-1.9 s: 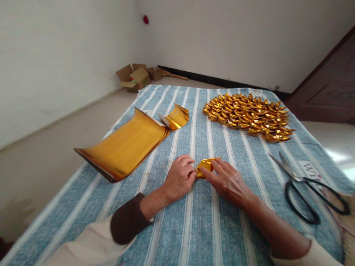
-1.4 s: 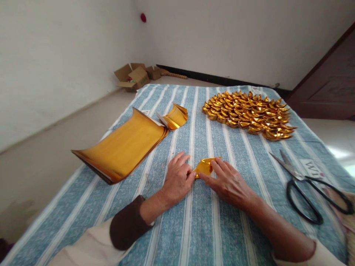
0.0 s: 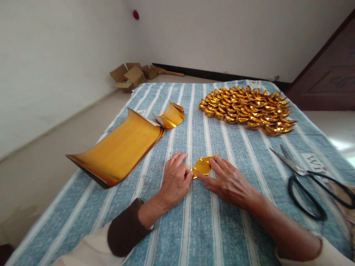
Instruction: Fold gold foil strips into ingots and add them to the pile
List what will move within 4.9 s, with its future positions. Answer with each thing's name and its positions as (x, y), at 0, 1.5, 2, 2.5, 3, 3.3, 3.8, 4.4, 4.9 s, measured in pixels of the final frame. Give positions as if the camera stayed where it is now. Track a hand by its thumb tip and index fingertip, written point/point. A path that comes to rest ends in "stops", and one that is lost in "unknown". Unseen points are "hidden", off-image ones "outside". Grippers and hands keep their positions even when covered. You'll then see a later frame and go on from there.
left hand: (189, 171)/(188, 178) (188, 179)/(192, 174) (187, 180)/(192, 173) (187, 181)/(191, 173) (185, 177)/(192, 174) (191, 177)/(195, 177) (192, 184)/(199, 178) (187, 187)/(197, 178) (187, 187)/(197, 178)

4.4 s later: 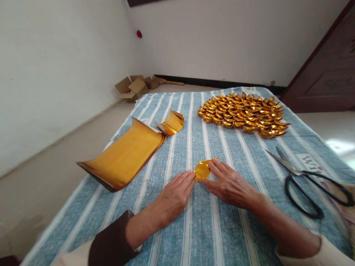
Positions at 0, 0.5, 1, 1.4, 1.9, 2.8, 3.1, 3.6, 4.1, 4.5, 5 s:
left hand: (188, 190)/(198, 181) (188, 190)/(198, 181) (193, 190)/(202, 182) (193, 189)/(201, 183) (190, 190)/(199, 184) (178, 189)/(188, 187) (175, 190)/(186, 188) (191, 175)/(187, 179) (190, 174)/(189, 179) (190, 173)/(191, 175) (191, 174)/(194, 175)
right hand: (208, 188)/(199, 178) (209, 187)/(202, 178) (211, 187)/(201, 178) (211, 188)/(200, 179) (211, 184)/(204, 179) (211, 183)/(206, 181) (210, 183)/(205, 181) (208, 185)/(206, 181) (212, 166)/(208, 170) (210, 164)/(206, 160) (212, 166)/(212, 171)

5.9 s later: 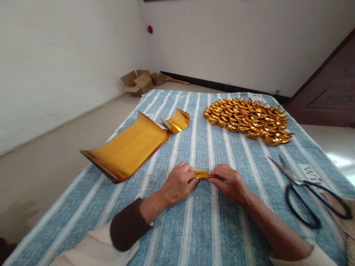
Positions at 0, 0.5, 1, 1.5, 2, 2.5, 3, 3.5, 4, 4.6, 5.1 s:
left hand: (199, 179)/(197, 183) (198, 174)/(198, 181) (197, 174)/(197, 181) (198, 174)/(197, 180) (197, 173)/(197, 180) (197, 173)/(197, 180) (197, 173)/(198, 177) (196, 175)/(197, 178) (203, 178)/(205, 179) (199, 182)/(207, 180) (198, 182)/(209, 180)

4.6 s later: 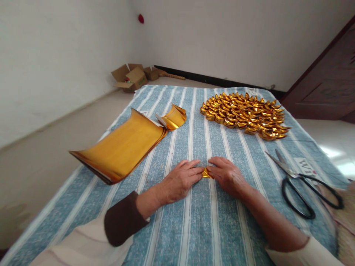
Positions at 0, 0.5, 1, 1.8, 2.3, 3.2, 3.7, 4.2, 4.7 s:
left hand: (196, 180)/(205, 178) (196, 180)/(207, 177) (195, 181)/(206, 178) (188, 181)/(197, 182) (188, 182)/(198, 180) (192, 170)/(192, 175) (197, 172)/(198, 171) unknown
right hand: (210, 171)/(208, 174) (210, 176)/(207, 177) (209, 184)/(206, 183) (208, 183)/(205, 183) (208, 184)/(207, 185) (210, 183)/(210, 186) (211, 183)/(209, 186) (217, 174)/(213, 178) (218, 167)/(216, 163)

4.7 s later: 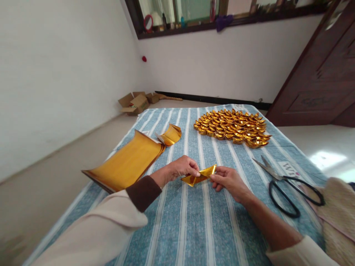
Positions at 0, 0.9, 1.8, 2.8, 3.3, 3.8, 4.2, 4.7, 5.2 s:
folded gold foil piece: (201, 176) (204, 177) (198, 189) (197, 184) stops
left hand: (198, 178)/(198, 176) (199, 173)/(201, 178) (198, 191)/(196, 192) (194, 193)/(197, 191) (195, 186)/(198, 187) (195, 186)/(198, 185) (197, 186)/(198, 185) (197, 186)/(197, 187) (197, 186)/(197, 188)
right hand: (209, 175)/(209, 173) (212, 182)/(209, 187) (203, 198)/(202, 201) (202, 189)/(203, 195) (201, 189)/(203, 195) (201, 189)/(204, 195) (201, 188)/(201, 192) (200, 189)/(201, 193) (197, 191)/(201, 193)

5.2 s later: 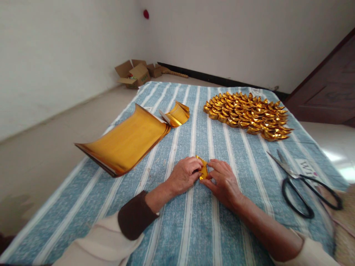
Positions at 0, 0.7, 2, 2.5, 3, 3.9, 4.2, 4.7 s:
left hand: (203, 173)/(203, 176) (201, 173)/(202, 176) (199, 163)/(197, 162) (203, 164)/(204, 171) (206, 172)/(205, 170) (206, 167)/(203, 169) (205, 167)/(202, 169) (209, 170)/(205, 171)
right hand: (202, 177)/(206, 180) (201, 179)/(207, 180) (203, 181)/(205, 184) (200, 190)/(194, 193) (203, 191)/(195, 196) (209, 172)/(209, 178) (209, 171)/(210, 178) (208, 175)/(208, 180)

